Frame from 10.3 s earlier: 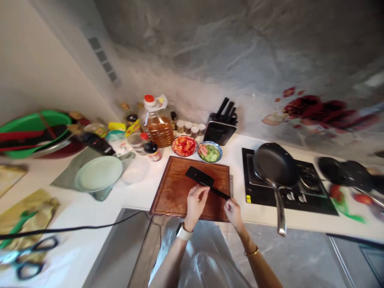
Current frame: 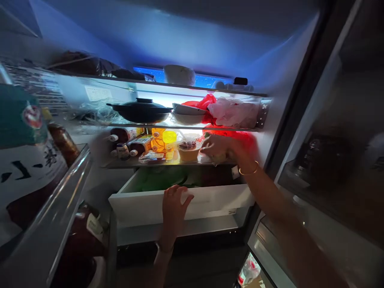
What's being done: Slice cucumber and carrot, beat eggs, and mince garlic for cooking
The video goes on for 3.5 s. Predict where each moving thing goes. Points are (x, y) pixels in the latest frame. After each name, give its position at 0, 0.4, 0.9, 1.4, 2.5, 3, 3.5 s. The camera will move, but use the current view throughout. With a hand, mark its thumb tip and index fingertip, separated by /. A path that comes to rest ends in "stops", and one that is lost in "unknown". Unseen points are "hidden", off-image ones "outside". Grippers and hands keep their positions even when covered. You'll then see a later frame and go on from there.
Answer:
clear plastic egg container: (233, 86) (233, 86) (231, 85) hidden hidden (272, 57) hidden
white fridge drawer: (183, 205) (186, 182) (187, 174) (190, 176) stops
left hand: (191, 193)/(187, 190) (189, 174)/(184, 173) (192, 164)/(191, 169) (205, 90)/(211, 98) unknown
right hand: (201, 150)/(205, 148) (241, 84)/(237, 93) (227, 91)/(235, 80) unknown

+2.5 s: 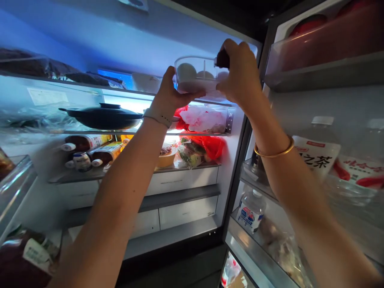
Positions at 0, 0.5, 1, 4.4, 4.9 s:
clear plastic egg container: hidden (203, 84) outside hidden hidden

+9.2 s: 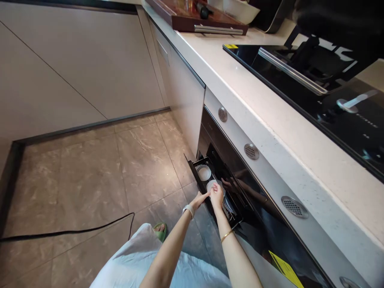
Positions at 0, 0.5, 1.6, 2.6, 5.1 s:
small white bowl: (212, 186) (203, 197) hidden outside outside
black pull-out dish drawer: (207, 194) (196, 207) (184, 172) stops
right hand: (212, 187)/(212, 183) (200, 209)/(196, 212) unknown

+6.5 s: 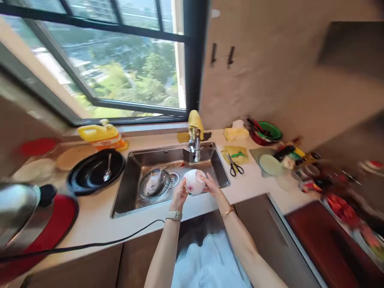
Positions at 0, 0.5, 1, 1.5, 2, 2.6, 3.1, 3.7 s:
small white bowl: (194, 182) (283, 276) hidden hidden hidden hidden hidden hidden
left hand: (187, 177)/(188, 178) outside unknown
right hand: (198, 176)/(200, 174) (279, 286)/(286, 273) unknown

